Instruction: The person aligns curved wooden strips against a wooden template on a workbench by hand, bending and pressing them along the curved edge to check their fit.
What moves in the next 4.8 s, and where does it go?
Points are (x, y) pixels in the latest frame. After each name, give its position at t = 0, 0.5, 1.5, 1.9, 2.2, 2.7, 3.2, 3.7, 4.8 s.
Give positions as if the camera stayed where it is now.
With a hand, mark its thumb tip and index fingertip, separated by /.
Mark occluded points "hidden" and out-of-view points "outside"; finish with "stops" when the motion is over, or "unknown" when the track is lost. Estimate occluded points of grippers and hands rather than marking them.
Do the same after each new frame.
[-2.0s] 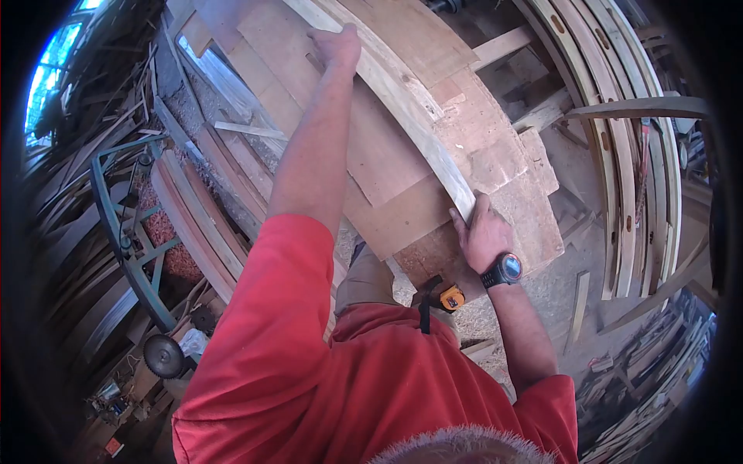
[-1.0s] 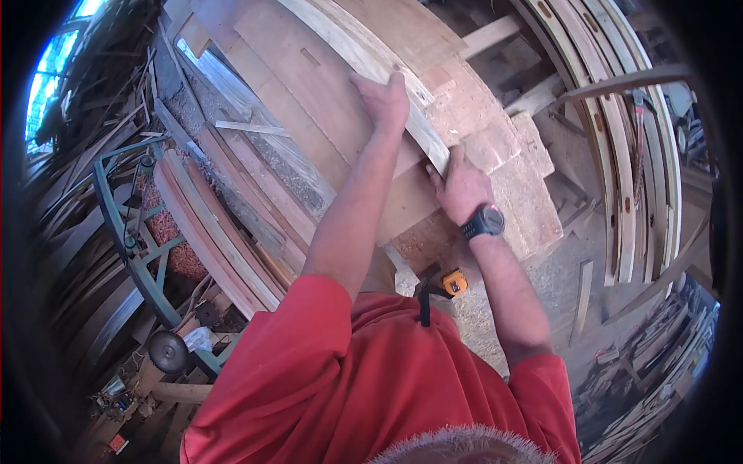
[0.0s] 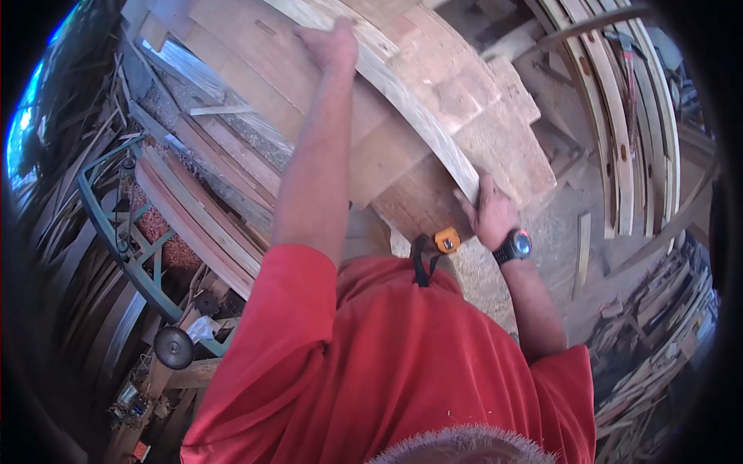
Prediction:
long pale wooden plank: (369, 64) (379, 80) (366, 63) (342, 39) (323, 26) (322, 23) (298, 7) (290, 5) (312, 15)
orange tape measure: (447, 240) (445, 242) (416, 187) stops
left hand: (343, 17)/(304, 27) (321, 9)/(290, 21) (320, 4)/(283, 18) (316, 2)/(282, 14) outside/(277, 8) outside/(264, 2) outside outside (348, 22)/(307, 27)
right hand: (461, 194)/(479, 172) (446, 217)/(461, 190) (500, 252)/(528, 224) (494, 247)/(512, 225) (490, 238)/(507, 214) (479, 222)/(498, 197) (466, 202)/(486, 175) (461, 193)/(480, 170) (447, 171)/(466, 154)

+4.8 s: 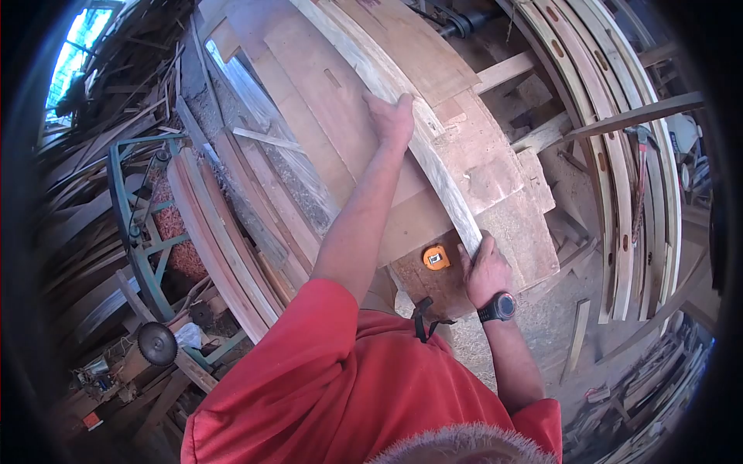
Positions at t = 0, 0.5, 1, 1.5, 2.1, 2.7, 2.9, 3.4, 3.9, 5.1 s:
long pale wooden plank: (381, 84) (378, 80) (368, 66) (352, 55) (395, 103) (366, 70) (362, 62) (356, 55) (353, 49) (348, 46)
left hand: (409, 97)/(372, 91) (392, 78)/(359, 77) (377, 59)/(346, 61) (365, 45)/(335, 52) (408, 97)/(375, 98) (404, 93)/(371, 92) (398, 86)/(367, 86) (390, 77)/(360, 78) (387, 72)/(357, 74) (404, 93)/(365, 86)
right hand: (465, 248)/(483, 235) (453, 225)/(474, 213) (440, 200)/(460, 187) (424, 175)/(445, 164) (467, 153)/(471, 138) (438, 194)/(452, 167) (433, 186)/(448, 158) (428, 175)/(441, 146) (422, 167)/(436, 137) (415, 157)/(429, 128)

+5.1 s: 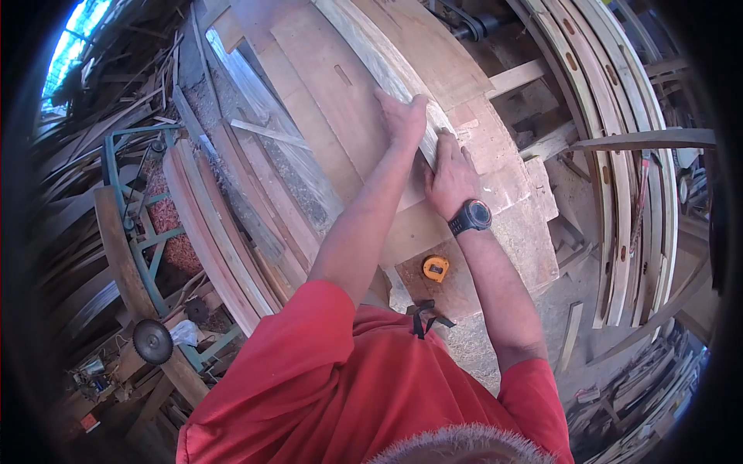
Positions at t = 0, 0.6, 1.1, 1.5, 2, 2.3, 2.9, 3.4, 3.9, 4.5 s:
long pale wooden plank: (366, 44) (365, 46) (364, 43) (363, 44) (362, 41) (359, 39) (358, 43) (359, 38) (354, 34) (348, 28)
left hand: (421, 97)/(379, 86) (414, 90)/(373, 81) (411, 85)/(368, 77) (408, 80)/(366, 73) (408, 79)/(366, 73) (407, 79)/(366, 72) (403, 75)/(365, 68) (400, 69)/(361, 64) (395, 63)/(358, 60) (390, 57)/(353, 54)
right hand: (429, 163)/(445, 134) (426, 155)/(440, 126) (422, 151)/(437, 122) (420, 146)/(434, 117) (420, 145)/(432, 115) (420, 148)/(432, 117) (418, 147)/(429, 115) (414, 139)/(425, 107) (412, 131)/(419, 104) (405, 122)/(413, 92)

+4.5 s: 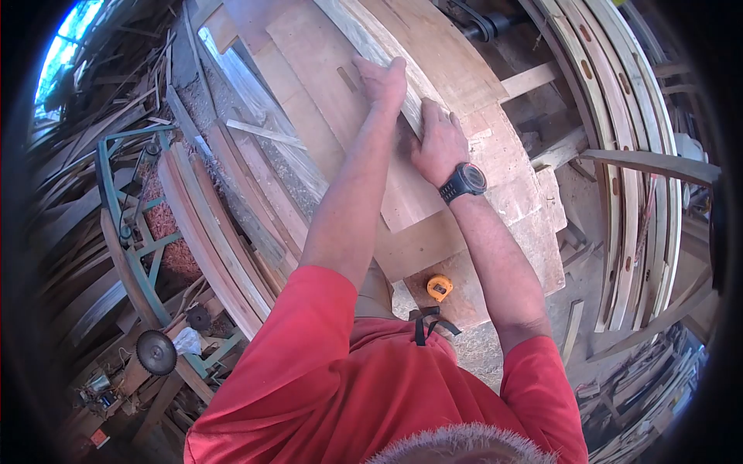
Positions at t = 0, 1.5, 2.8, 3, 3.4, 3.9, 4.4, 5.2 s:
long pale wooden plank: (354, 29) (362, 34) (345, 22) (344, 16) (341, 14) (338, 17) (338, 19) (322, 4)
left hand: (400, 61)/(358, 57) (423, 94)/(382, 81) (401, 63)/(358, 57) (399, 58)/(363, 54) (394, 51)/(362, 51) (387, 43)/(347, 43) (381, 36)/(341, 36) (377, 32)/(340, 32)
right hand: (418, 135)/(426, 102) (429, 150)/(438, 123) (405, 114)/(412, 87) (401, 109)/(410, 82) (397, 99)/(404, 76) (388, 86)/(396, 69) (382, 81)/(390, 66) (377, 76)/(386, 54)

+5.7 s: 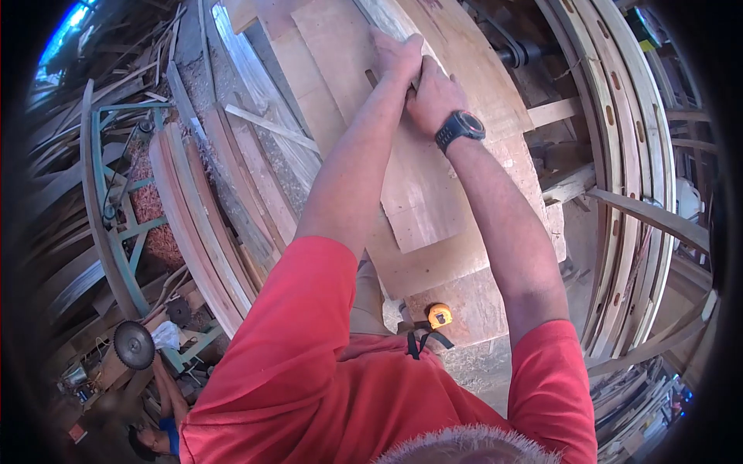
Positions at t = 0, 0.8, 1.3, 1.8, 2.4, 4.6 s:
long pale wooden plank: (374, 9) (370, 5) (368, 3) outside hidden hidden
left hand: (418, 38)/(372, 29) (414, 28)/(376, 20) (410, 25)/(373, 21) (405, 19)/(369, 15) (400, 9)/(365, 4) outside
right hand: (412, 85)/(424, 69) (406, 76)/(419, 62) (402, 70)/(416, 49) (397, 59)/(412, 45) (391, 51)/(405, 38) outside

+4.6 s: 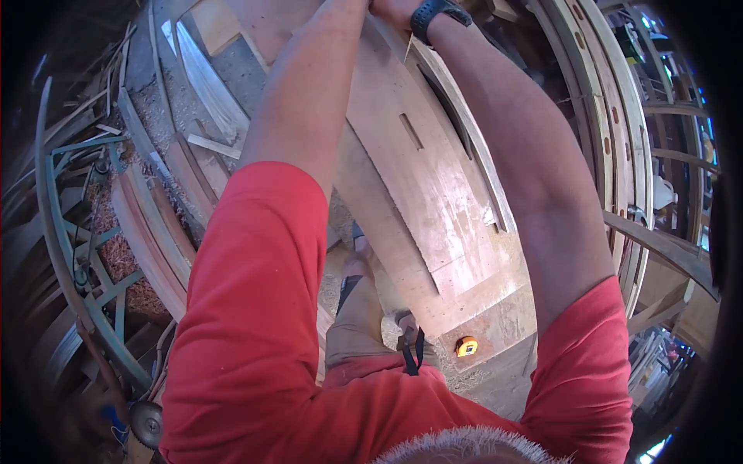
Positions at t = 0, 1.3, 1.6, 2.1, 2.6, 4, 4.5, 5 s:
long pale wooden plank: hidden (236, 67) (189, 47) (183, 48) (179, 43) (202, 104) (222, 171) (237, 199)
left hand: outside outside outside outside outside (197, 395)/(195, 388) (334, 330)/(319, 286) (300, 330)/(314, 306)
right hand: outside (367, 211)/(381, 178) (360, 212)/(371, 180) (359, 213)/(372, 181) (354, 222)/(367, 195) (336, 273)/(345, 247) (324, 364)/(335, 341) (339, 319)/(347, 312)

